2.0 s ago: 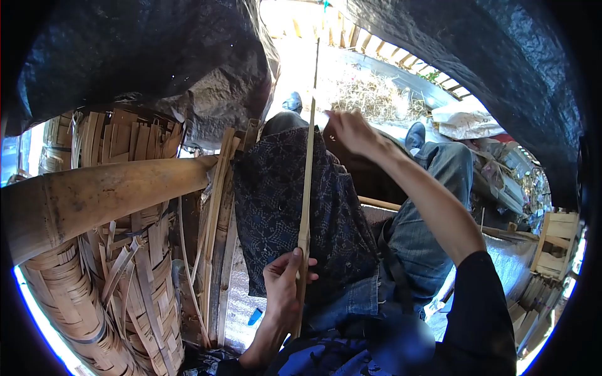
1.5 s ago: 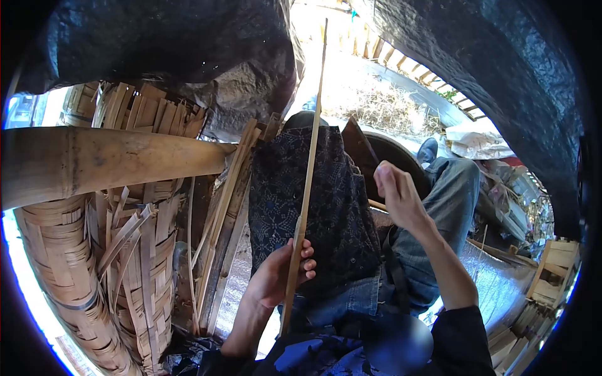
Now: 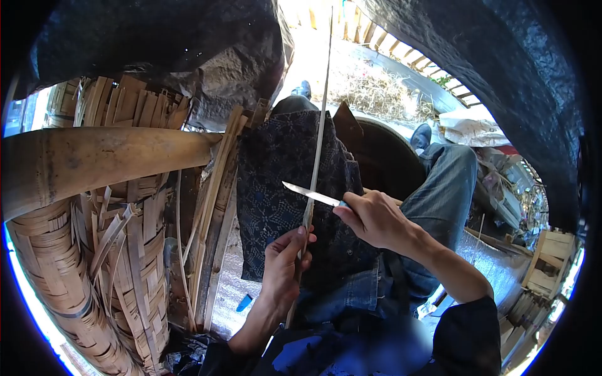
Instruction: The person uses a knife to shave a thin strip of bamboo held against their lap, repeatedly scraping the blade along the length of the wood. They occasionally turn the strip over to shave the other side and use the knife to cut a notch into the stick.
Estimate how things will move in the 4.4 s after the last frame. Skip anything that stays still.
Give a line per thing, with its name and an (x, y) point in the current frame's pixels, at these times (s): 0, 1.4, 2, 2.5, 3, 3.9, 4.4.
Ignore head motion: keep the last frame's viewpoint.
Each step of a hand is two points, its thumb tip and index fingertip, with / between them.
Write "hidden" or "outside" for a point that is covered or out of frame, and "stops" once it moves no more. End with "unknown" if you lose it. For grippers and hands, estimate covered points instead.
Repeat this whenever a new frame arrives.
long thin bamboo strip: (313, 183) (322, 164) (314, 173) (317, 168) (300, 179) (321, 175) (326, 177)
knife with blue handle: (329, 200) (352, 127) (333, 170) (345, 168) (359, 167) (345, 182) (357, 168)
left hand: (301, 227)/(310, 228) (306, 230)/(314, 229) (304, 232)/(311, 231) (301, 236)/(309, 234) (287, 245)/(298, 247) (298, 234)/(313, 230) (304, 234)/(317, 233)
right hand: (336, 207)/(355, 213) (355, 139)/(369, 153) (337, 177)/(359, 187) (361, 81)/(372, 96) (358, 174)/(364, 179) (352, 193)/(366, 199) (360, 179)/(374, 183)

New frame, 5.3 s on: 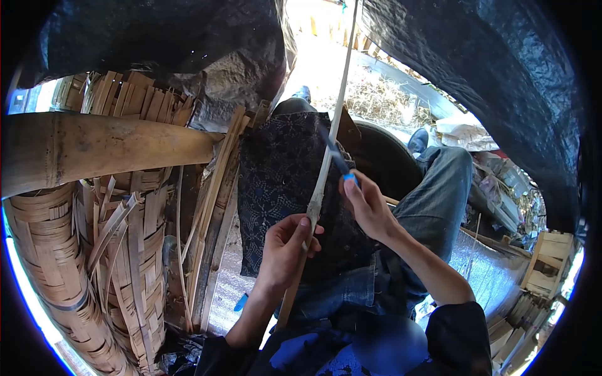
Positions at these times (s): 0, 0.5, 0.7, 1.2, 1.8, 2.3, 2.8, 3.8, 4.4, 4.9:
long thin bamboo strip: (325, 167) (315, 166) (312, 168) (321, 170) (315, 169) (324, 170) (332, 177) (314, 175) (317, 191) (318, 189)
knife with blue handle: (342, 165) (339, 142) (337, 194) (340, 155) (333, 191) (346, 195) (342, 137) (327, 190) (338, 194) (339, 149)
left hand: (306, 219)/(316, 219) (293, 223)/(308, 247) (292, 217)/(303, 241) (305, 227)/(314, 249) (296, 222)/(312, 232) (312, 227)/(318, 231) (318, 231)/(323, 234) (291, 235)/(311, 259) (307, 241)/(312, 261) (304, 245)/(313, 263)
right hand: (340, 184)/(348, 200) (346, 152)/(345, 176) (347, 204)/(359, 208) (342, 164)/(356, 175) (342, 201)/(361, 206) (351, 204)/(373, 211) (352, 147)/(370, 156) (334, 200)/(356, 209) (340, 200)/(369, 217) (341, 153)/(361, 172)

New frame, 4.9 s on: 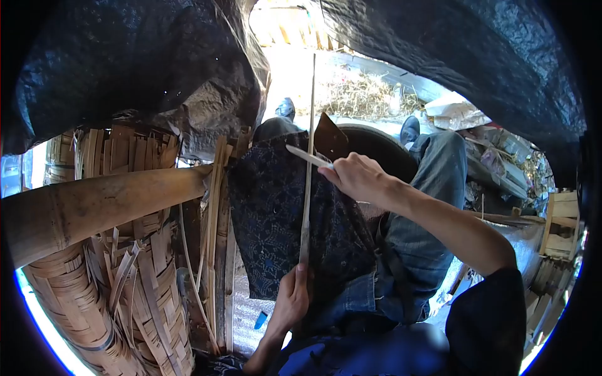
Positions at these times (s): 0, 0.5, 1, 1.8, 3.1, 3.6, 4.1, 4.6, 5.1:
long thin bamboo strip: (307, 207) (280, 200) (302, 203) (279, 208) (287, 241) (298, 205) (304, 211) (306, 216) (278, 206)
knife with blue handle: (321, 163) (295, 180) (306, 171) (307, 206) hidden (310, 210) (310, 224) (312, 184) (301, 197)
left hand: (301, 263)/(313, 278) (269, 246)/(288, 268) (287, 259)/(292, 281) (263, 260)/(282, 289) (274, 308)/(286, 336) (289, 255)/(299, 283) (299, 260)/(302, 277) (296, 270)/(303, 289) (267, 241)/(280, 269)
right hand: (323, 167)/(347, 181) (309, 188)/(329, 193) (316, 177)/(333, 185) (316, 212)/(335, 215) (337, 106)/(344, 111) (318, 220)/(339, 219) (317, 232)/(340, 231) (317, 194)/(336, 198) (312, 203)/(335, 207)

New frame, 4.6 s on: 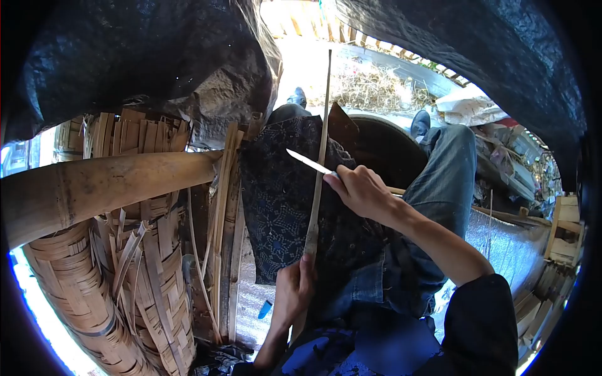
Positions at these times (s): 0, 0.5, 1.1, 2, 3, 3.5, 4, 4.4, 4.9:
long thin bamboo strip: (316, 202) (288, 191) (282, 210) (288, 230) (303, 197) (298, 201) (303, 196) (310, 190) (309, 208)
knife with blue handle: (323, 169) (312, 182) (309, 189) hidden (319, 183) (313, 182) (317, 180) (326, 170) (332, 137)
left hand: (304, 256)/(310, 277) (276, 226)/(287, 255) (273, 236)/(286, 266) (281, 272)/(293, 300) (299, 240)/(303, 265) (295, 245)/(300, 271) (295, 240)/(302, 268) (303, 226)/(308, 255) (299, 256)/(306, 285)
right hand: (327, 180)/(346, 185) (322, 188)/(345, 193) (318, 195)/(336, 197) (337, 86)/(343, 88) (325, 191)/(347, 196) (319, 189)/(342, 194) (324, 187)/(346, 194) (332, 176)/(351, 186) (336, 143)/(345, 155)

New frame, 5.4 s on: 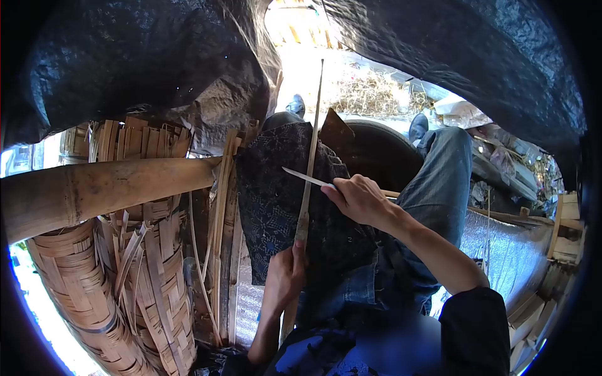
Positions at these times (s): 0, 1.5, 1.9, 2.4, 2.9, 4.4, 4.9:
long thin bamboo strip: (305, 202) (300, 224) (298, 202) (292, 217) (296, 203) (295, 203) (286, 218)
knife with blue handle: (319, 182) (317, 146) (309, 172) (298, 167) (308, 167) (307, 163) (318, 124)
left hand: (297, 241)/(302, 266) (290, 281)/(294, 302) (288, 250)/(295, 279) (278, 271)/(289, 298) (285, 248)/(295, 276) (286, 257)/(293, 283) (279, 281)/(287, 305)
right hand: (324, 189)/(345, 196) (321, 154)/(334, 165) (315, 177)/(334, 188) (310, 176)/(325, 185) (317, 172)/(336, 183) (314, 170)/(335, 182) (317, 124)/(330, 145)

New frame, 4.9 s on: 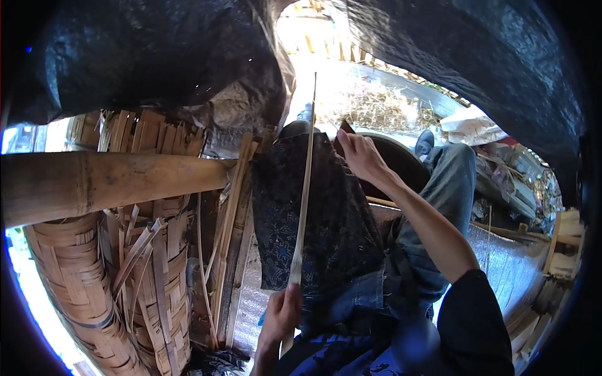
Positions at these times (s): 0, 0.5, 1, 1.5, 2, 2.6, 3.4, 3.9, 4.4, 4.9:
long thin bamboo strip: (302, 224) (303, 216) (305, 210) (312, 204) (314, 208) (311, 210) (315, 207) (311, 210) (316, 217) (319, 208)
knife with blue handle: (337, 134) (320, 178) (330, 149) (319, 178) (330, 180) (326, 184) (327, 173) (322, 153) (330, 173) (328, 188)
left hand: (291, 285)/(298, 309) (288, 252)/(294, 278) (296, 248)/(307, 274) (306, 247)/(306, 266) (312, 249)/(304, 267) (304, 253)/(308, 273) (304, 257)/(309, 283) (302, 262)/(309, 288) (306, 271)/(308, 290) (313, 260)/(308, 278)
right hand: (336, 134)/(346, 156) (327, 187)/(346, 200) (339, 160)/(351, 176) (326, 184)/(349, 199) (335, 183)/(355, 197) (331, 188)/(356, 203) (333, 182)/(353, 191) (330, 161)/(347, 176) (334, 179)/(353, 187) (331, 193)/(354, 206)

